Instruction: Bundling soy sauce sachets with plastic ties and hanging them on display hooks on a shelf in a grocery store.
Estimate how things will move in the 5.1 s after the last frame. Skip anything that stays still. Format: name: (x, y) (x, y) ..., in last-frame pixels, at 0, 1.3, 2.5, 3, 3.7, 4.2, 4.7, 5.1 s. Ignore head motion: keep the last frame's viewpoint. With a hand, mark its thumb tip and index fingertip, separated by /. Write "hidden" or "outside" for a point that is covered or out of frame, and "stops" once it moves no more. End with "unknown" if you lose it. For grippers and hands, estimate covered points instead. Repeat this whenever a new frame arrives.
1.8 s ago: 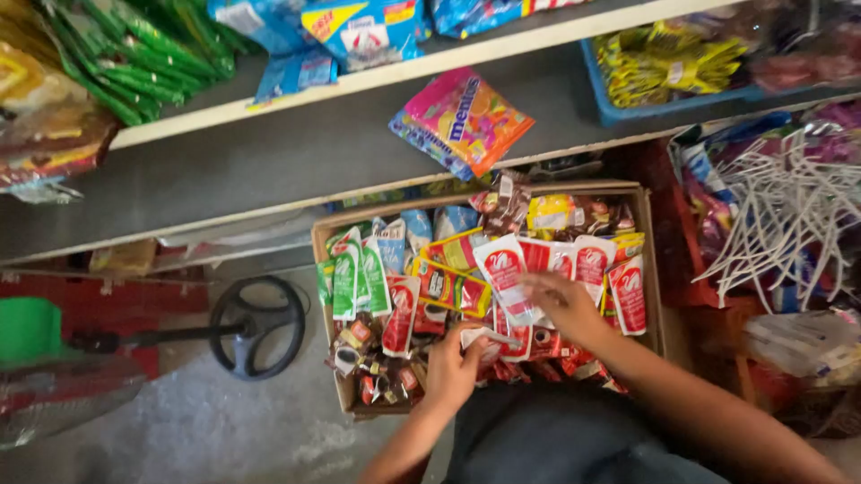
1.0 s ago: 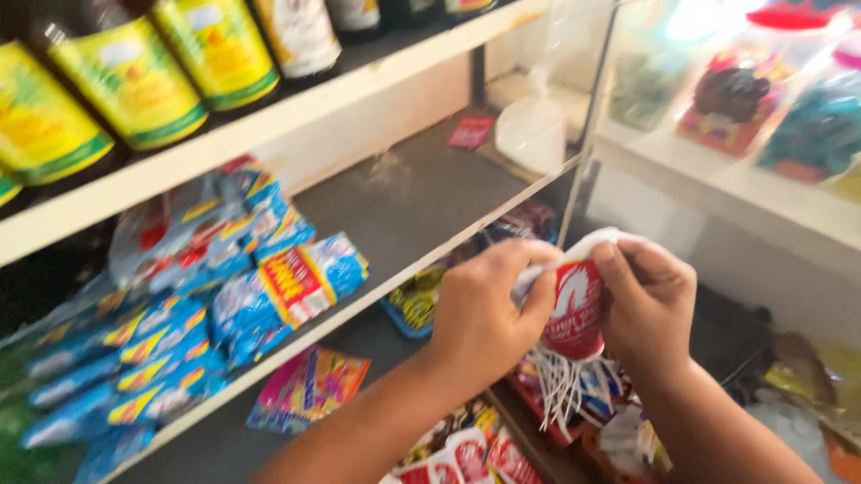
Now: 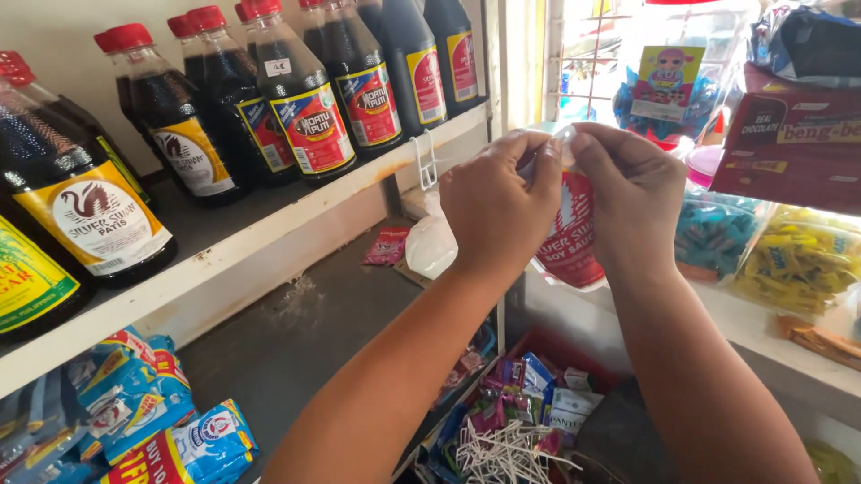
red and white soy sauce sachet: (569, 226) (498, 230) (423, 219) stops
left hand: (555, 142)/(550, 150) (473, 165)/(469, 175) (394, 246)/(395, 223) outside outside outside outside outside
right hand: (581, 140)/(576, 133) (498, 163)/(491, 164) (465, 194)/(478, 169) (358, 426)/(355, 426) outside outside outside outside

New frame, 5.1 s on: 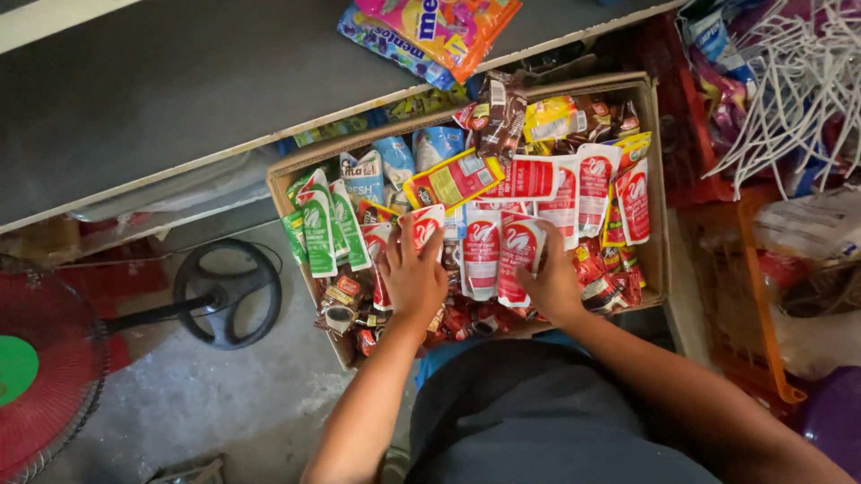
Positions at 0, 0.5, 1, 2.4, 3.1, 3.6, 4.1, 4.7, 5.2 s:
red and white soy sauce sachet: (518, 259) (549, 235) (552, 231) hidden hidden hidden hidden hidden hidden
red and white soy sauce sachet: (480, 253) (486, 264) (485, 290) hidden hidden hidden hidden hidden hidden
left hand: (435, 264)/(440, 227) (492, 314)/(506, 255) (523, 215)/(514, 176) unknown
right hand: (515, 268)/(540, 221) (556, 234)/(557, 233) (569, 215)/(558, 220) unknown

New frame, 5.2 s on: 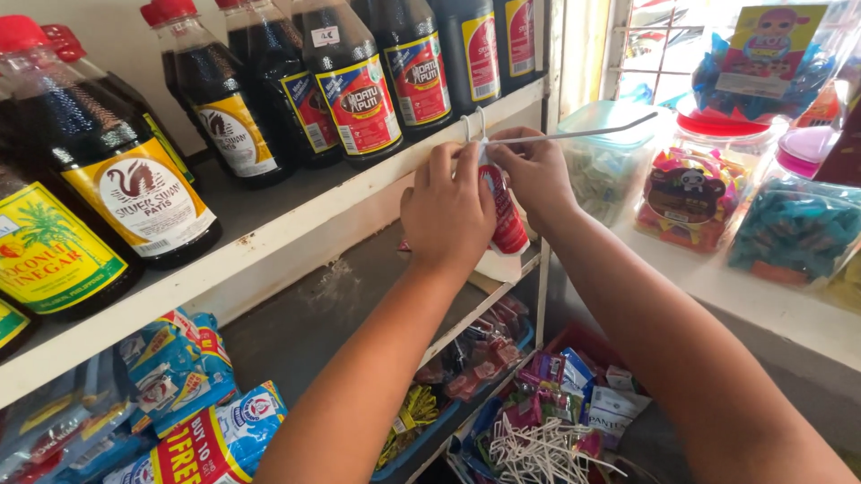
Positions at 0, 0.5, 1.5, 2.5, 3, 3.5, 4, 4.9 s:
red and white soy sauce sachet: (503, 208) (513, 234) (519, 221) (529, 216) (540, 185) (535, 166) stops
left hand: (482, 179)/(473, 144) (508, 157)/(513, 139) (532, 129)/(544, 103) (542, 127)/(551, 101) (526, 140)/(537, 113) (472, 232)/(480, 225) outside outside
right hand: (493, 146)/(490, 147) (498, 146)/(491, 148) (521, 113)/(521, 117) (536, 114)/(533, 108) (595, 116)/(591, 94) (615, 91)/(603, 87) unknown

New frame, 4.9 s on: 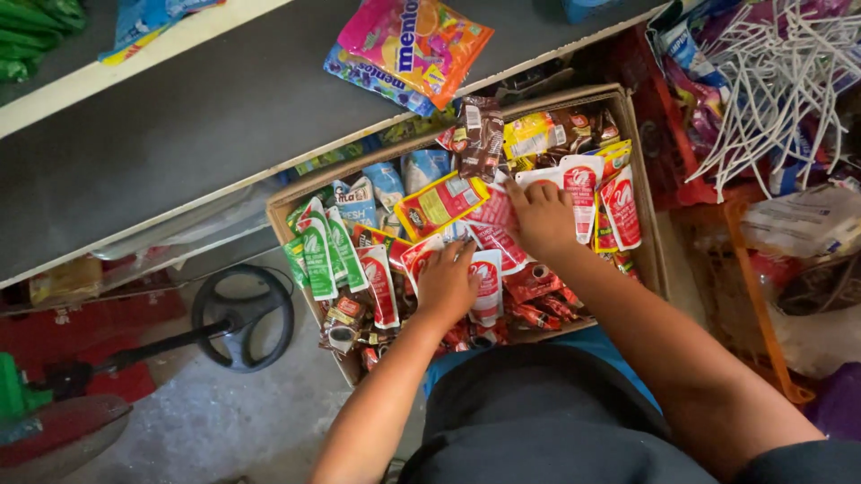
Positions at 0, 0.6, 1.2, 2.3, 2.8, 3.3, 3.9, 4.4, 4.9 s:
red and white soy sauce sachet: hidden (551, 254) (695, 223) hidden hidden hidden hidden hidden hidden
left hand: (476, 276)/(472, 243) (510, 235)/(509, 221) (721, 178)/(720, 174) unknown
right hand: (506, 231)/(508, 179) (553, 296)/(576, 261) (702, 218)/(736, 183) unknown

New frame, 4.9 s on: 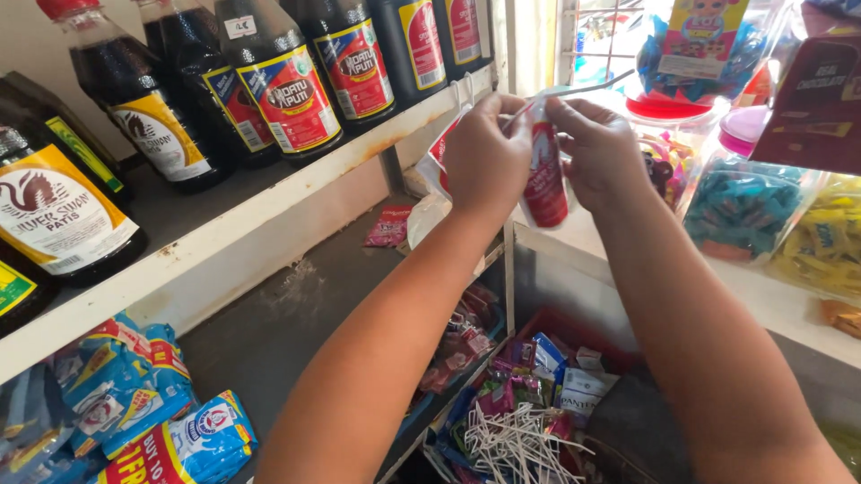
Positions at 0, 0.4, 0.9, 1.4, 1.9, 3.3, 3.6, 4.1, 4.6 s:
red and white soy sauce sachet: (543, 168) (494, 159) (479, 154) hidden hidden hidden hidden hidden (473, 197)
left hand: (532, 113)/(526, 114) (471, 135)/(465, 117) (459, 151)/(448, 139) (435, 378)/(429, 369) outside outside outside outside (520, 421)/(513, 406)
right hand: (554, 105)/(547, 107) (505, 133)/(506, 121) (502, 145)/(498, 128) (497, 305)/(495, 297) outside outside outside outside (562, 375)/(550, 360)

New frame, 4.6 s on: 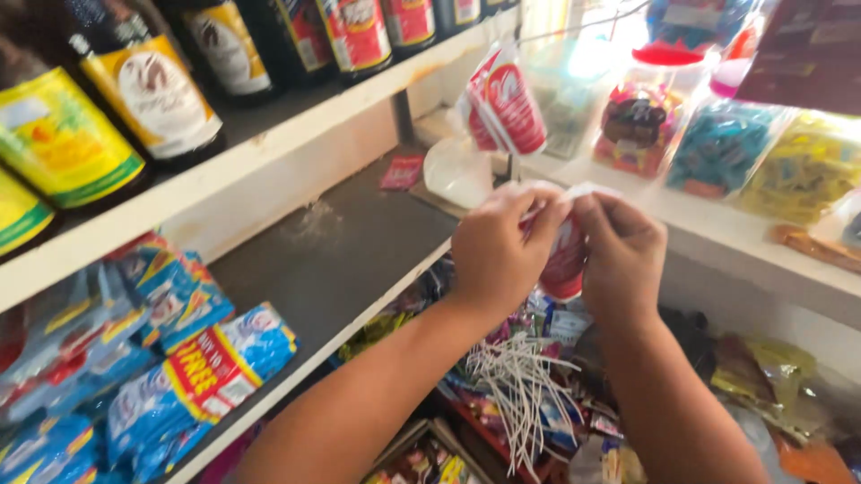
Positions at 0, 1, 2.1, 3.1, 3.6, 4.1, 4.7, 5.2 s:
red and white soy sauce sachet: (565, 255) (636, 96) (628, 105) (518, 107) (517, 119) hidden hidden hidden
left hand: (564, 200)/(556, 200) (641, 19)/(629, 22) (641, 18)/(628, 31) (497, 64)/(491, 58) (484, 110)/(480, 101) (447, 289)/(444, 278) (428, 469)/(418, 459) outside
right hand: (580, 206)/(571, 202) (659, 23)/(653, 16) (659, 24)/(648, 20) (514, 92)/(518, 65) (510, 113)/(522, 93) (456, 264)/(461, 259) (457, 467)/(449, 457) outside/(449, 473)

